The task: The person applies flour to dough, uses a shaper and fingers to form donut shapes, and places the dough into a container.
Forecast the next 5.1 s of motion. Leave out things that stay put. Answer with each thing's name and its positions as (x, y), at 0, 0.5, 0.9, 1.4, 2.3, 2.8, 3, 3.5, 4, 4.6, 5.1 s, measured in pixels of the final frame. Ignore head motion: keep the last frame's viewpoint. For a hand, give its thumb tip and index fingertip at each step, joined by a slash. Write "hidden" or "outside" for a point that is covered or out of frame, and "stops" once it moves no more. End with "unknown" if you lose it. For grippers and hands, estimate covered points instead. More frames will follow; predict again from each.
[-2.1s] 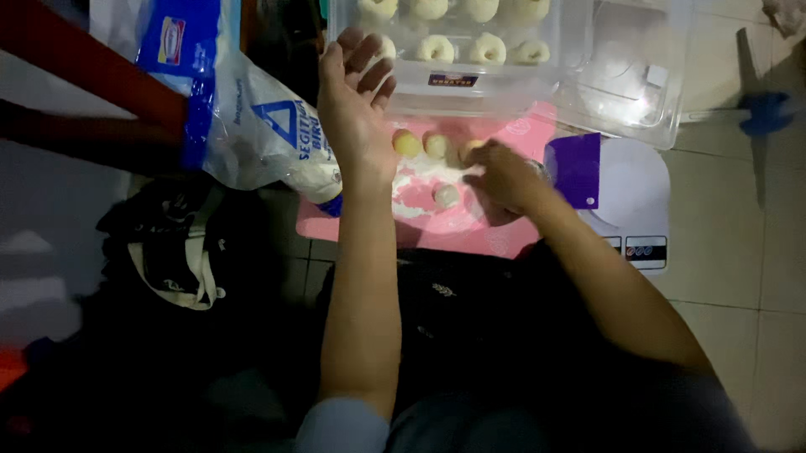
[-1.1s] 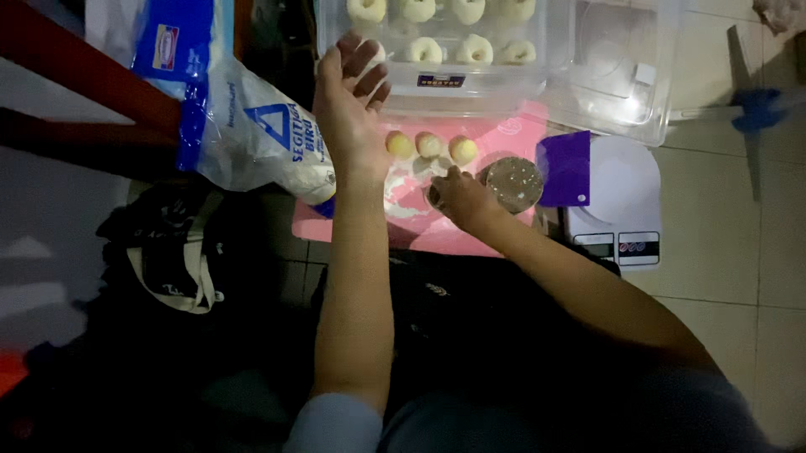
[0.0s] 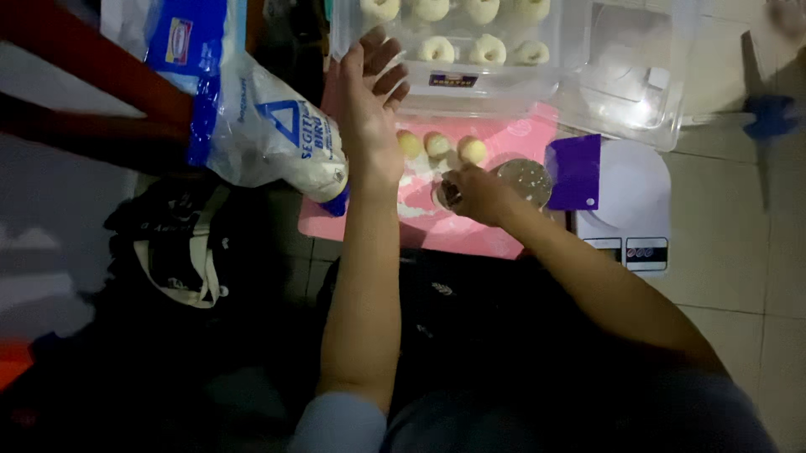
small round metal donut shaper: (450, 194) (448, 199) (445, 198) (469, 173) (472, 182) (533, 196) stops
pale yellow dough piece: (448, 198) (448, 198) (448, 198) (448, 198) (448, 198) (448, 198) (443, 193) (442, 199) (493, 131) (494, 153) (492, 153)
left hand: (357, 55)/(379, 35) (356, 58)/(376, 42) (352, 59)/(376, 42) (355, 56)/(377, 36) (357, 55)/(380, 37) (362, 53)/(387, 37) (355, 55)/(380, 39) (370, 54)/(395, 40) (493, 127)/(486, 108) (499, 155)/(501, 131) (497, 153)/(496, 135)
right hand: (456, 206)/(450, 189) (450, 218)/(451, 185) (450, 220)/(441, 190) (466, 193)/(470, 150) (476, 202)/(481, 192) (457, 193)/(468, 177) (449, 199)/(443, 180) (444, 212)/(435, 188) (487, 147)/(499, 117) (512, 130)/(504, 132) (507, 132)/(502, 134)

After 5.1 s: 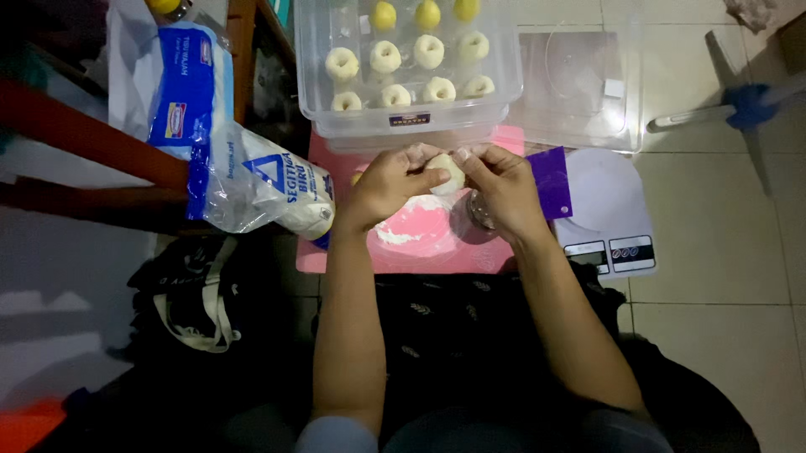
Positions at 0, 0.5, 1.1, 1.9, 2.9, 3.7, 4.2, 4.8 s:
pale yellow dough piece: (443, 174) (446, 183) (441, 154) (479, 149) (457, 135) (442, 141) (444, 160) (448, 161)
left hand: (451, 173)/(451, 158) (462, 182)/(461, 166) (445, 143)/(440, 136) (466, 149)/(445, 145) (469, 147)/(441, 147) (436, 129)/(423, 123) (396, 118)/(417, 112) (422, 110)/(437, 128)
right hand: (458, 153)/(455, 155) (454, 165)/(455, 172) (445, 161)/(449, 156) (472, 156)/(473, 165) (481, 143)/(464, 139) (472, 143)/(438, 174) (495, 140)/(443, 175) (521, 122)/(437, 159)

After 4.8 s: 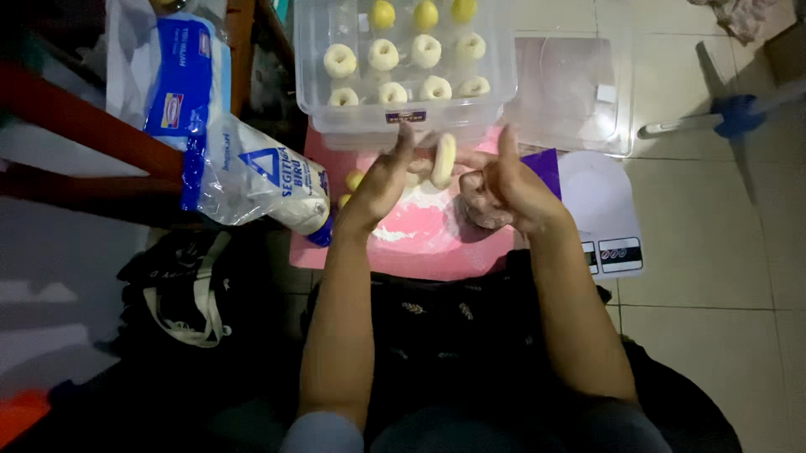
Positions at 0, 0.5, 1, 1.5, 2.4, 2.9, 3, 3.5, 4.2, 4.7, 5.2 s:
pale yellow dough piece: (443, 160) (441, 165) (447, 170) (459, 157) (334, 19) (339, 21) (339, 21) (339, 21) (339, 21) (339, 21) hidden
pale yellow dough piece: (383, 14) (383, 14) (383, 14) (383, 14) (383, 14) (383, 14) (382, 15) (340, 39) (376, 209) (375, 211) (381, 200)
left hand: (419, 109)/(433, 128) (397, 119)/(434, 125) (378, 118)/(422, 163) (407, 117)/(428, 139) (456, 204)/(449, 194) (450, 170)/(435, 175) (448, 186)/(435, 181) (335, 115)/(356, 131) (312, 110)/(330, 118) (319, 111)/(340, 113) (326, 113)/(347, 118)
right hand: (516, 124)/(433, 158) (491, 141)/(439, 179) (461, 168)/(449, 180) (460, 162)/(467, 159) (333, 11)/(338, 9) outside outside/(413, 7) (389, 15)/(409, 48) (381, 214)/(382, 212) (371, 227)/(373, 212) (395, 211)/(374, 185)

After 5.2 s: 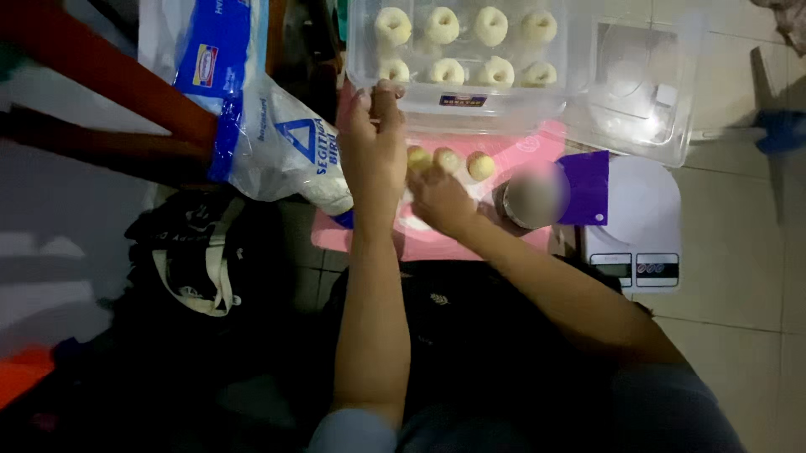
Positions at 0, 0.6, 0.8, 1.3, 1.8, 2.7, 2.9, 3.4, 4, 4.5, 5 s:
small round metal donut shaper: (536, 195) (536, 195) (536, 195) (536, 195) (536, 195) (536, 195) (524, 201) (466, 193) (437, 208) (457, 187) (440, 204)
pale yellow dough piece: (414, 185) (419, 189) (419, 189) (419, 189) (419, 190) (434, 203) (441, 209) stops
left hand: (383, 90)/(402, 96) (386, 91)/(398, 95) (388, 86)/(403, 95) (392, 86)/(407, 96) (394, 89)/(406, 94) (403, 87)/(417, 95) (402, 89)/(416, 97) (413, 91)/(413, 112) (403, 93)/(413, 111) (405, 89)/(410, 102) (410, 93)/(407, 116)
right hand: (423, 196)/(404, 166) (434, 192)/(419, 188) (410, 205)/(395, 175) (428, 189)/(423, 205) (416, 198)/(413, 195) (446, 206)/(434, 197) (521, 170)/(493, 159) (475, 211)/(470, 209) (445, 215)/(431, 204) (449, 194)/(458, 184) (448, 216)/(437, 199)

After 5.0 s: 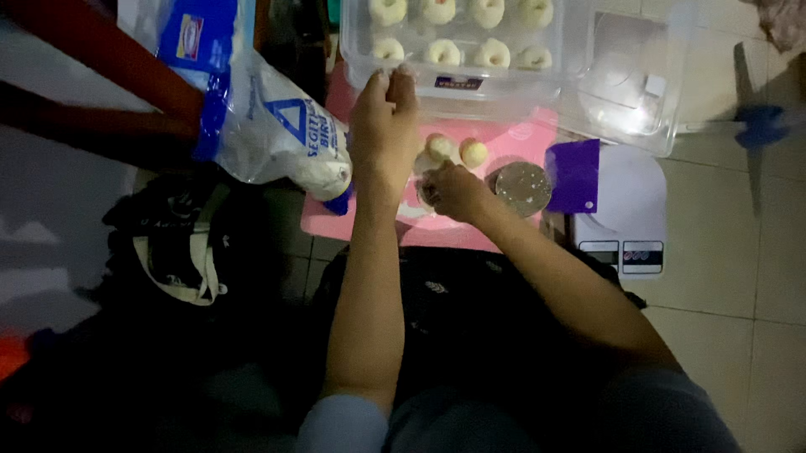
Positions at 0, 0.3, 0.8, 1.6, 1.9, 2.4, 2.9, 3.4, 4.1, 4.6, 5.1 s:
small round metal donut shaper: (432, 191) (439, 176) (432, 192) (430, 192) (514, 177) (558, 192) stops
pale yellow dough piece: (432, 197) (432, 197) (432, 197) (432, 197) (432, 197) (432, 197) (430, 200) (453, 170) (456, 171) (453, 161) (459, 153)
left hand: (405, 73)/(401, 98) (400, 70)/(406, 90) (403, 74)/(401, 96) (400, 80)/(402, 99) (398, 73)/(405, 96) (410, 78)/(413, 93) (411, 82)/(413, 101) (464, 185)/(455, 159) (459, 178)/(449, 173) (457, 163)/(446, 151) (451, 141)/(448, 137)
right hand: (439, 204)/(428, 187) (449, 193)/(457, 149) (446, 202)/(438, 185) (438, 207)/(431, 185) (514, 189)/(517, 151) (457, 186)/(455, 187) (446, 198)/(451, 195) (458, 183)/(474, 156) (467, 152)/(464, 154) (481, 146)/(467, 149) (457, 159)/(457, 160)

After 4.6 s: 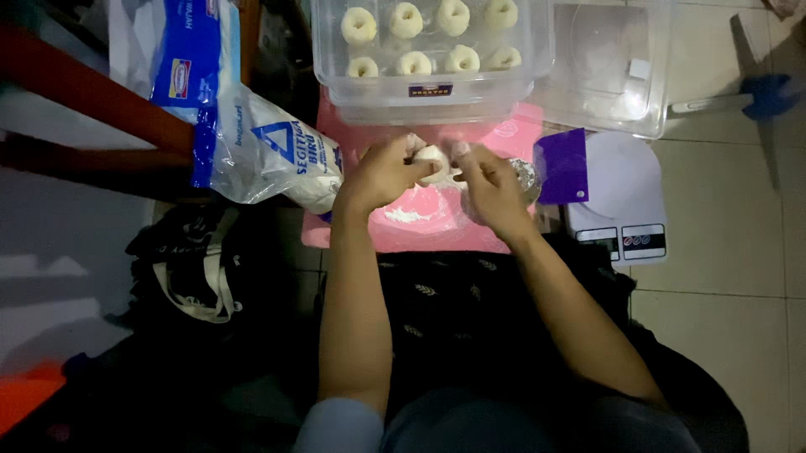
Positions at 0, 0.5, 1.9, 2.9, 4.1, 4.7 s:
pale yellow dough piece: (432, 164) (441, 156) (459, 130) (470, 146) (483, 152) (480, 77)
left hand: (436, 165)/(427, 155) (430, 145)/(429, 141) (462, 146)/(441, 144) (438, 116)/(450, 147) (438, 109)/(450, 136) (433, 91)/(400, 118)
right hand: (456, 146)/(445, 151) (440, 162)/(440, 163) (479, 130)/(465, 141) (540, 110)/(462, 146) (490, 151)/(474, 157) (475, 69)/(485, 75)

